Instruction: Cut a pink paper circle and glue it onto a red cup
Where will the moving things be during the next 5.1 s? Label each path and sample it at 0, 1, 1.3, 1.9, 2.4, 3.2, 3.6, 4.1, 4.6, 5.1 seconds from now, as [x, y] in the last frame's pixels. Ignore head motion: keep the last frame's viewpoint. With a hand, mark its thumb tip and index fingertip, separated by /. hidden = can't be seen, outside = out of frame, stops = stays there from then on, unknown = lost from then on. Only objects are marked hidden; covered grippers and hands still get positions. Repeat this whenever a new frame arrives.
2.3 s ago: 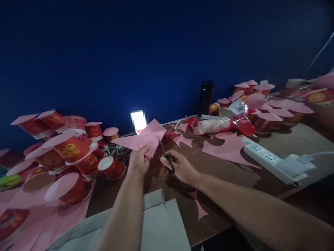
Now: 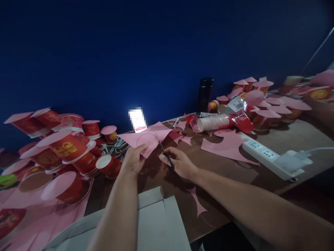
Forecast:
left hand: [150, 143]/[148, 140] [148, 142]/[143, 136] [149, 142]/[144, 137] [148, 142]/[144, 138] stops

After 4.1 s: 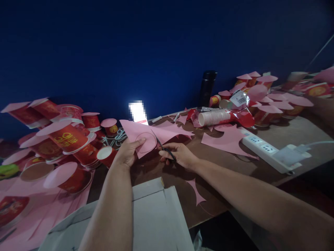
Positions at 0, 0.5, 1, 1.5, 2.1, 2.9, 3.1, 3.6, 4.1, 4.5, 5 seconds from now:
pink paper sheet with a drawn circle: [149, 134] [149, 134] [150, 134] [150, 134] [152, 133] [153, 132] [157, 131] [161, 123] [178, 123] [162, 131] [165, 134]
black-handled scissors: [164, 149] [164, 149] [164, 148] [163, 149] [163, 149] [162, 149] [163, 147] [171, 140] [168, 147] stops
left hand: [147, 138]/[144, 132] [147, 138]/[144, 132] [146, 139]/[142, 131] [145, 139]/[141, 132] [144, 140]/[140, 131] [144, 139]/[142, 132] [145, 135]/[143, 130] [155, 130]/[154, 131] [155, 130]/[157, 130] [154, 134]/[155, 136] [154, 134]/[153, 135]
right hand: [160, 152]/[159, 149] [160, 151]/[159, 151] [160, 152]/[159, 152] [160, 153]/[159, 153] [159, 154]/[157, 152] [159, 154]/[157, 151] [160, 152]/[158, 150] [166, 143]/[165, 138] [164, 151]/[162, 139] [160, 153]/[158, 150] [161, 151]/[159, 150]

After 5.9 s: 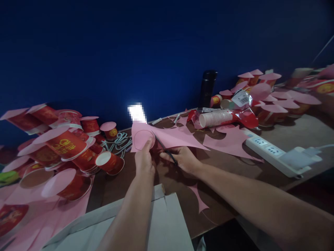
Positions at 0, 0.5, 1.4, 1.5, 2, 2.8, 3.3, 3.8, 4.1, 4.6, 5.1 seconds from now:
pink paper sheet with a drawn circle: [166, 137] [165, 138] [163, 139] [164, 139] [161, 137] [165, 133] [166, 127] stops
black-handled scissors: [166, 151] [166, 150] [164, 157] [169, 151] [164, 157] [166, 150] [167, 148] stops
right hand: [162, 156]/[160, 154] [162, 156]/[160, 154] [160, 162]/[163, 158] [162, 156]/[163, 153] [160, 160]/[159, 160] [163, 152]/[161, 157] stops

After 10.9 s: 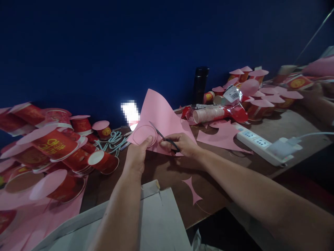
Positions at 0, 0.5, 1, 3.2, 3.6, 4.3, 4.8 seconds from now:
pink paper sheet with a drawn circle: [159, 122] [159, 122] [159, 122] [160, 125] [161, 124] [160, 137] [159, 146]
left hand: [152, 137]/[149, 132] [152, 136]/[148, 131] [152, 136]/[148, 132] [152, 132]/[152, 134] [162, 138]/[161, 135] unknown
right hand: [162, 144]/[162, 147] [163, 144]/[161, 145] [163, 144]/[160, 142] [161, 146]/[159, 142] [162, 142]/[161, 140] [163, 140]/[163, 139] [159, 145]/[159, 142]

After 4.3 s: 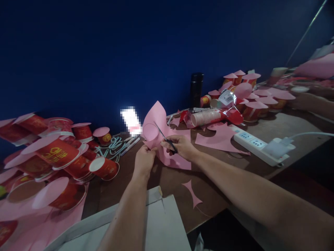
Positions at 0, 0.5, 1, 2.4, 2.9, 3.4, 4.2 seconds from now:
pink paper sheet with a drawn circle: [158, 141] [158, 150] [159, 151] hidden [160, 142] [160, 137] [160, 137]
black-handled scissors: [166, 139] [163, 143] stops
right hand: [162, 144]/[161, 143] [158, 149]/[158, 147] [157, 154]/[158, 149] [159, 153]/[156, 149] stops

